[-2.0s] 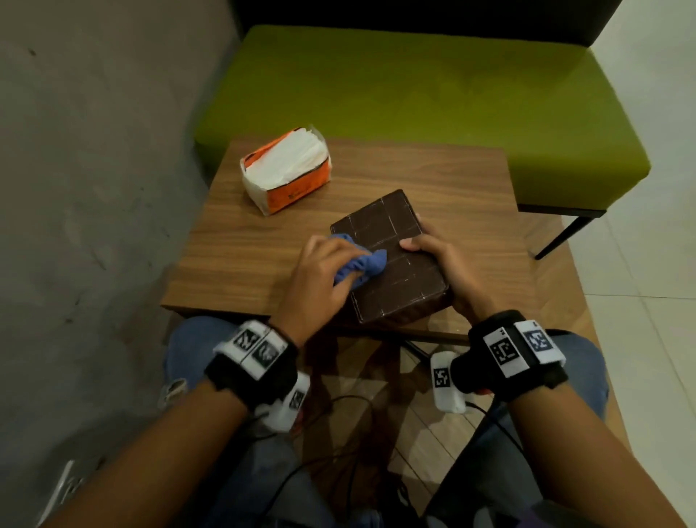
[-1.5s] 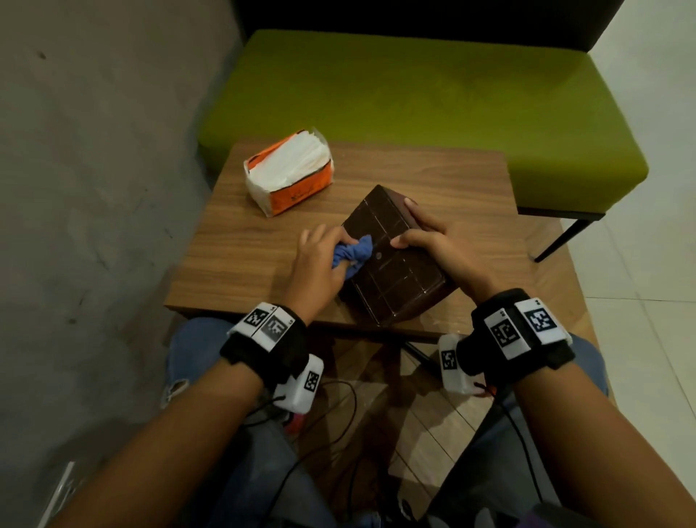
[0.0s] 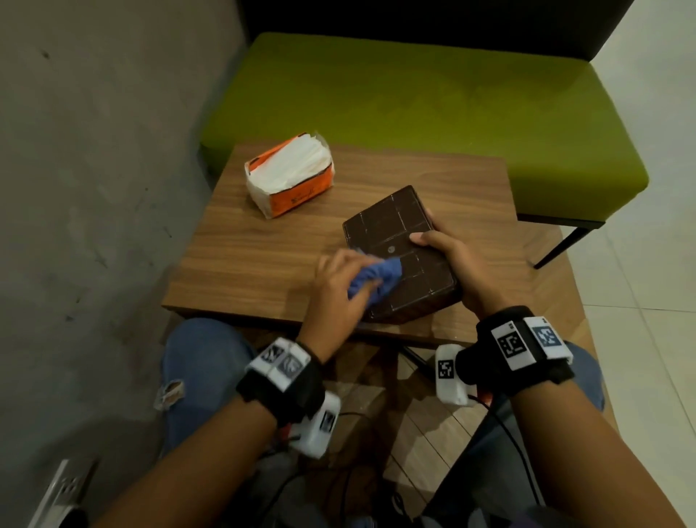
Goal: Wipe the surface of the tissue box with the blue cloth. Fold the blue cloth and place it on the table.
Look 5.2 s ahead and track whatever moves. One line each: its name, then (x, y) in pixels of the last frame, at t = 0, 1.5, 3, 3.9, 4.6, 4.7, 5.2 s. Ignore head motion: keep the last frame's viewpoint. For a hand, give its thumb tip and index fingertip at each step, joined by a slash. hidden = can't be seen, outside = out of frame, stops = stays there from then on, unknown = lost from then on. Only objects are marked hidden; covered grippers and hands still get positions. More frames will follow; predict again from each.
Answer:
blue cloth: (377, 278) (360, 232) (395, 248) (322, 258) (321, 301) (322, 301) (320, 283)
brown tissue box body: (405, 262) (411, 274) (429, 261) (432, 260) (414, 262) stops
brown tissue box lid: (398, 251) (407, 271) (417, 256) (435, 230) (423, 238) stops
left hand: (371, 284)/(378, 266) (363, 237)/(361, 235) (389, 273)/(405, 242) (316, 244)/(306, 234) (308, 266)/(306, 255) (312, 271)/(309, 256) (320, 254)/(291, 256)
right hand: (409, 238)/(420, 210) (424, 258)/(432, 229) (426, 258)/(478, 212) (433, 250)/(473, 292) (337, 287)/(336, 262) (343, 286)/(344, 282) (364, 220)/(370, 214)

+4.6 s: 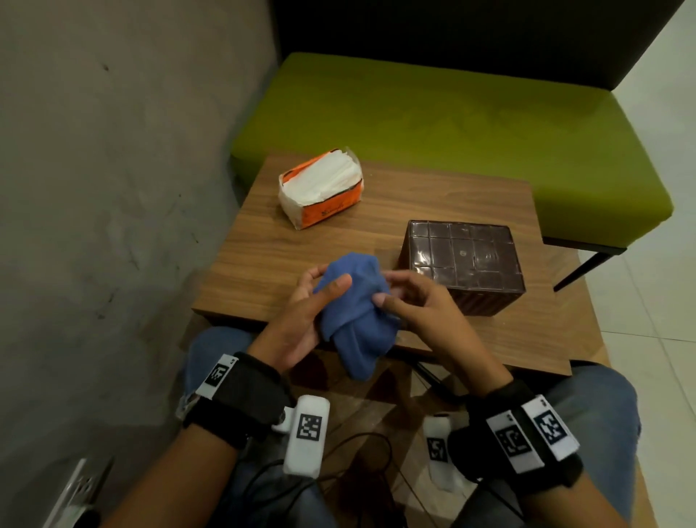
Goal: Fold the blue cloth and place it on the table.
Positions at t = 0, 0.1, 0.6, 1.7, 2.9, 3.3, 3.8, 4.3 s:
blue cloth: (357, 312) (357, 313) (364, 297) (387, 296) (337, 254) (337, 245) (334, 256) (318, 287)
left hand: (352, 278)/(340, 267) (352, 283)/(343, 268) (367, 267)/(336, 268) (385, 289)/(373, 209) (343, 200)/(320, 191) (284, 193)/(271, 199) (289, 198)/(267, 201) (283, 316)/(269, 301)
right hand: (373, 300)/(372, 275) (379, 299)/(380, 295) (409, 237)/(418, 231) (376, 269)/(384, 219) (364, 266)/(368, 261) (390, 246)/(396, 194) (402, 197)/(406, 213) (381, 286)/(371, 276)

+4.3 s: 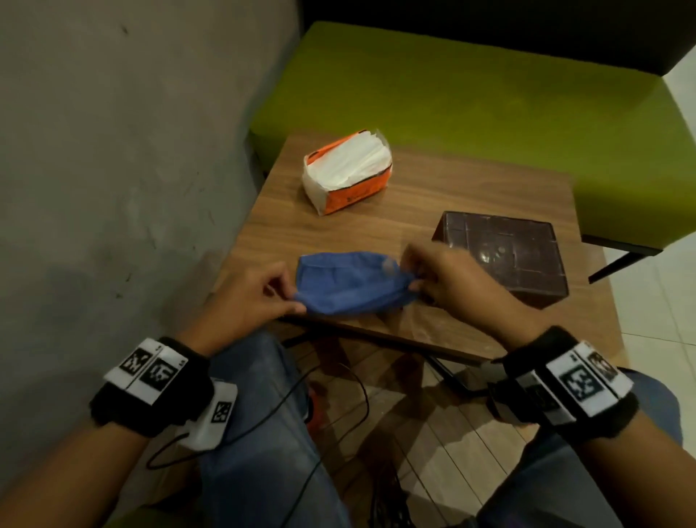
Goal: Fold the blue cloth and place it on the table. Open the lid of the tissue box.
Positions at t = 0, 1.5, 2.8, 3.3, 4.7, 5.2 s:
blue cloth: (352, 283) (318, 262) (330, 262) stops
brown tissue box body: (502, 272) (502, 272) (485, 302) (488, 303) (496, 294) (496, 294)
brown tissue box lid: (502, 253) (502, 253) (479, 270) (480, 271) (488, 252) (466, 155)
left hand: (308, 309)/(295, 293) (315, 276)/(300, 254) (427, 311)/(456, 221) (431, 314)/(455, 221) (441, 275)/(449, 226) (418, 131)/(415, 126)
right hand: (413, 282)/(403, 271) (348, 286)/(350, 254) (473, 317)/(474, 228) (483, 314)/(476, 222) (501, 285)/(489, 233) (511, 226)/(562, 193)

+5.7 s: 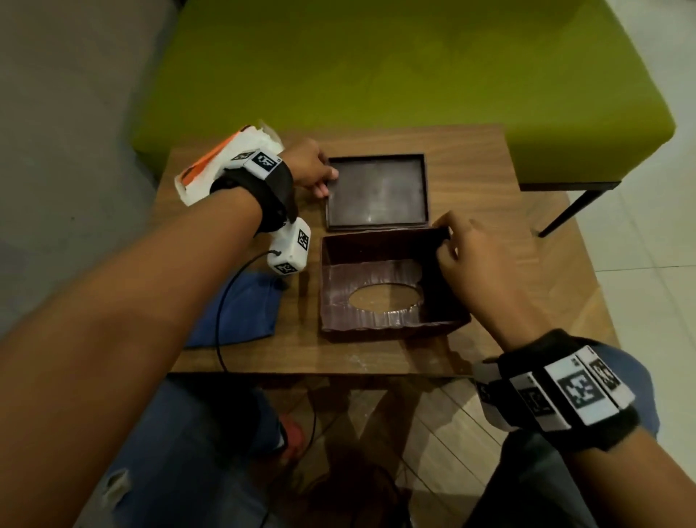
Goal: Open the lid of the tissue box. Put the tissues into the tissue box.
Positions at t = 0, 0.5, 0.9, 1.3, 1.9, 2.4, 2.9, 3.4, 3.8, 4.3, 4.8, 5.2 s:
brown tissue box body: (389, 283) (383, 270) stops
stack of white tissues: (234, 158) (246, 165) (255, 155) (261, 157) (247, 162) (211, 125) (353, 254) (360, 256) (360, 258) (344, 262) (340, 234) (354, 262)
left hand: (332, 173)/(330, 175) (220, 148)/(227, 145) (263, 172)/(244, 159) (265, 181)/(248, 163) (236, 154)/(227, 150) (170, 106)/(194, 99) (327, 212)/(352, 212) (345, 238)/(344, 213) (353, 247)/(345, 220) (346, 259)/(319, 222) (332, 239)/(329, 216) (301, 254)/(319, 224)
right hand: (442, 242)/(435, 227) (435, 225)/(431, 206) (437, 226)/(431, 209) (430, 224)/(425, 207) (431, 224)/(424, 208) (418, 214)/(423, 190) (357, 218)/(337, 216) (372, 224)/(358, 216) (372, 261)/(382, 224) (349, 273)/(379, 225) (369, 273)/(370, 249) (398, 259)/(391, 242)

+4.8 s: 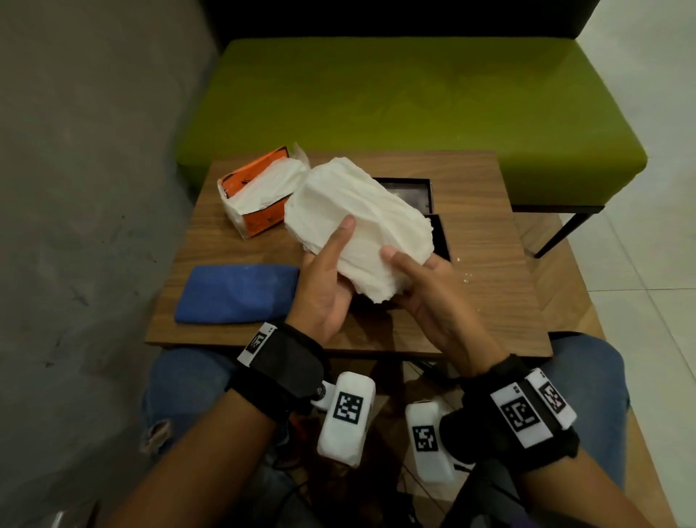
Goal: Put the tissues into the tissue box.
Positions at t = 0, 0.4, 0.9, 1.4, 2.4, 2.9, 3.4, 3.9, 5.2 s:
stack of white tissues: (359, 226) (370, 250) (378, 262) (391, 237) (385, 265) (375, 262) (379, 263) (379, 263) hidden
stack of white tissues: (268, 186) (268, 186) (268, 186) (268, 186) (268, 186) (268, 186) (287, 172) (271, 166) (364, 262)
left hand: (356, 223)/(352, 209) (332, 233)/(345, 213) (348, 260)/(343, 229) (343, 226)/(345, 199) (370, 264)/(373, 261) (284, 171)/(289, 172) (294, 190)/(278, 178) (266, 162)/(259, 157) (345, 227)/(353, 227)
right hand: (383, 251)/(384, 236) (407, 242)/(401, 230) (403, 239)/(406, 233) (430, 228)/(426, 213) (407, 260)/(399, 252) (371, 271)/(376, 250) (370, 267)/(372, 258) (369, 265)/(373, 256) (385, 224)/(378, 231)

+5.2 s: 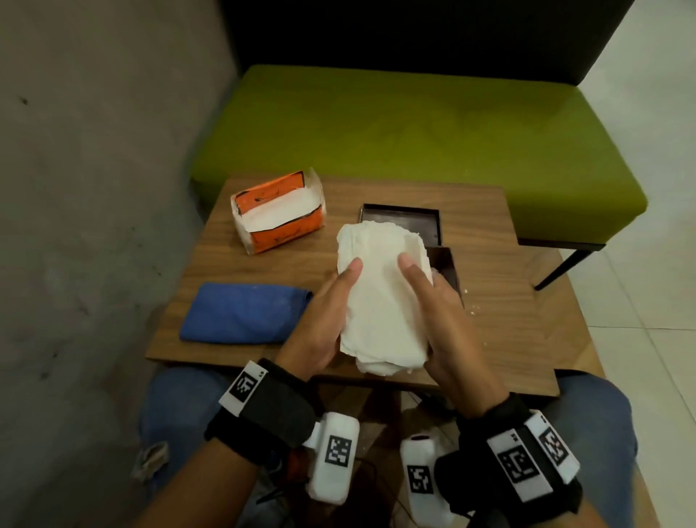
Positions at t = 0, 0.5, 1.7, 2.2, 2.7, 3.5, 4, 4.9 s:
stack of white tissues: (383, 296) (405, 298) (396, 284) (408, 291) (403, 294) (420, 279) (416, 269) (387, 284)
left hand: (361, 257)/(368, 257) (370, 273)/(349, 228) (376, 241)/(369, 238) (379, 234)/(361, 212) (373, 227)/(373, 230) (381, 266)/(376, 244) (377, 257)/(371, 226) (375, 295)/(385, 280)
right hand: (401, 257)/(392, 263) (406, 274)/(394, 265) (403, 265)/(391, 249) (404, 272)/(400, 252) (396, 261)/(391, 246) (440, 233)/(418, 236) (438, 266)/(444, 232) (391, 305)/(389, 271)

